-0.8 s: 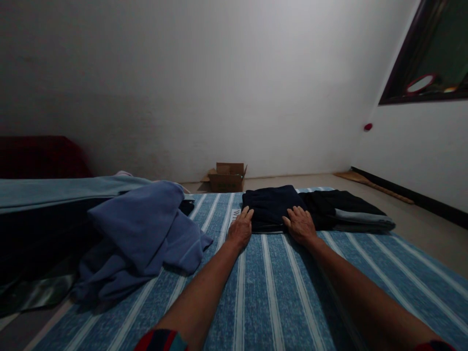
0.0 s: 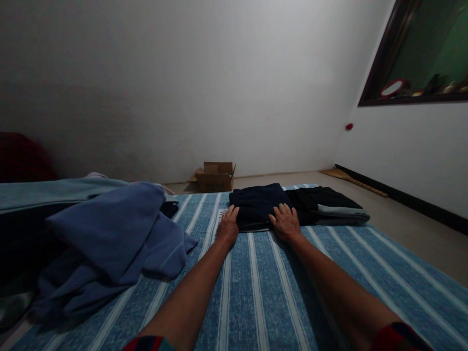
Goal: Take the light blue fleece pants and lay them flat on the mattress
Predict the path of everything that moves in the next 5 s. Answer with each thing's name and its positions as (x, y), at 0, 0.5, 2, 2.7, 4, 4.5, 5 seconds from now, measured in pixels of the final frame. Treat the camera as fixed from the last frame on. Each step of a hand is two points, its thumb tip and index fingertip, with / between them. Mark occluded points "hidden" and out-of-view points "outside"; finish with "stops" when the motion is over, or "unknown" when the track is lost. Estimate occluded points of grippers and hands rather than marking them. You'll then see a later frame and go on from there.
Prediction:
left hand: (231, 223)/(239, 208) (233, 227)/(237, 211) outside/(232, 344) outside outside outside outside
right hand: (270, 216)/(273, 209) (268, 226)/(270, 216) outside outside outside stops

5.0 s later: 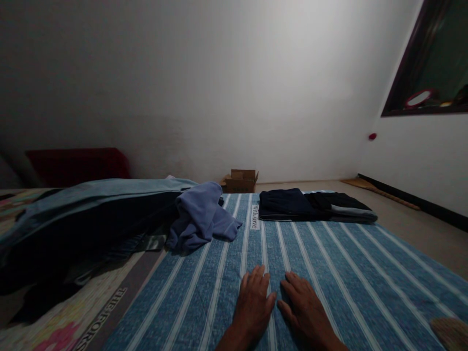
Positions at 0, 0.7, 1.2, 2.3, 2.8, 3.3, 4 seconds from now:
light blue fleece pants: (203, 216) (203, 216) (203, 216) (203, 216) (203, 216) (204, 216) (239, 257)
left hand: (270, 296)/(271, 276) (276, 298)/(272, 279) (277, 299)/(272, 279) (274, 299)/(273, 281) (259, 281)/(260, 269) (213, 226)/(209, 225) (276, 253)/(277, 244)
right hand: (282, 303)/(280, 284) (282, 306)/(281, 287) (282, 308)/(282, 288) (282, 307)/(282, 289) (282, 310)/(281, 289) (283, 310)/(281, 291) (293, 299)/(292, 275)

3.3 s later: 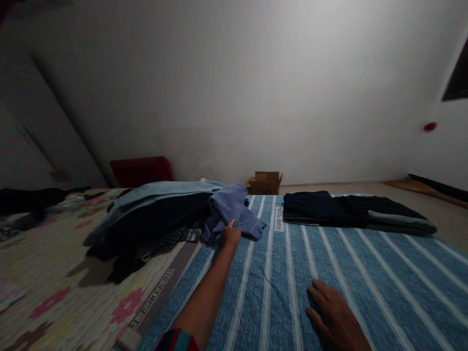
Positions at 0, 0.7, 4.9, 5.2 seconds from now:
light blue fleece pants: (232, 213) (264, 251) (279, 279) (280, 278)
left hand: (240, 222)/(237, 221) (300, 252)/(301, 243) (209, 234)/(208, 233) (209, 232)/(207, 231)
right hand: (309, 311)/(307, 292) (319, 302)/(318, 278) (396, 310)/(370, 289) (384, 344)/(378, 333)

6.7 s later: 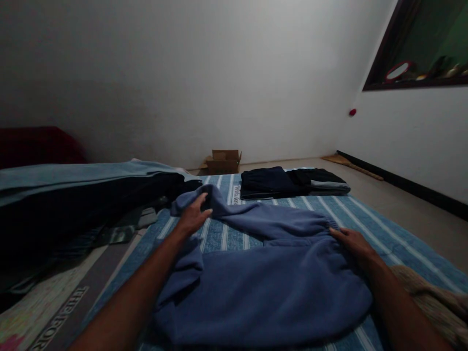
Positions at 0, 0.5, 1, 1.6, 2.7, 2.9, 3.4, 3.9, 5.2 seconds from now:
light blue fleece pants: (263, 265) (262, 262) (264, 258) (261, 254) (252, 245) (251, 246) (253, 246) (256, 247) (265, 267)
left hand: (210, 209)/(208, 195) (256, 240)/(253, 246) (271, 243)/(267, 243) (269, 236)/(267, 232) (299, 256)/(296, 241) (305, 262)/(297, 240) unknown
right hand: (327, 230)/(330, 235) (329, 241)/(329, 230) (329, 236)/(328, 237) (326, 217)/(326, 215) (344, 251)/(344, 250) (346, 250)/(349, 254) (346, 250)/(350, 254) (346, 254)/(352, 257) (296, 282)/(296, 262)

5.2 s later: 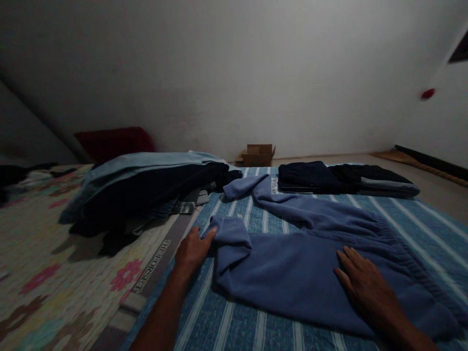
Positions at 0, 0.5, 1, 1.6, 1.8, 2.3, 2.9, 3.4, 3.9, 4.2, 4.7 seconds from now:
light blue fleece pants: (303, 252) (300, 250) (292, 252) (287, 243) stops
left hand: (215, 229)/(203, 227) (162, 229)/(160, 221) (132, 253)/(133, 249) unknown
right hand: (336, 272)/(337, 254) (338, 275)/(338, 257) (338, 274)/(338, 256) (336, 267)/(335, 250) (340, 268)/(339, 250) (389, 323)/(383, 293) (430, 313)/(406, 296) (437, 313)/(407, 288) (445, 317)/(410, 295) (446, 318)/(411, 295) (424, 290)/(398, 279)

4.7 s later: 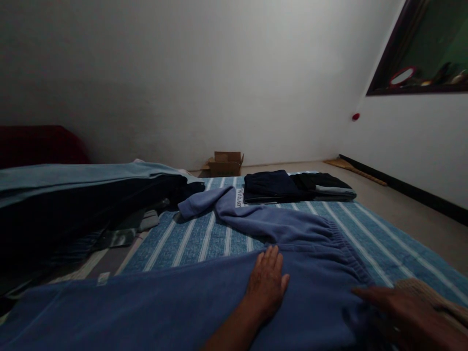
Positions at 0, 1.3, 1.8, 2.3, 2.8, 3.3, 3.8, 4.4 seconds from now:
light blue fleece pants: (252, 268) (261, 261) (257, 261) (259, 269) stops
left hand: (288, 278)/(283, 257) (289, 276)/(280, 256) (286, 274)/(280, 250) (285, 275)/(281, 254) (267, 297)/(257, 268) (230, 308)/(216, 275) (180, 307)/(156, 292) unknown
right hand: (374, 300)/(353, 292) (272, 227)/(273, 227) (276, 238)/(277, 244) (278, 262)/(271, 255) (279, 276)/(274, 264) stops

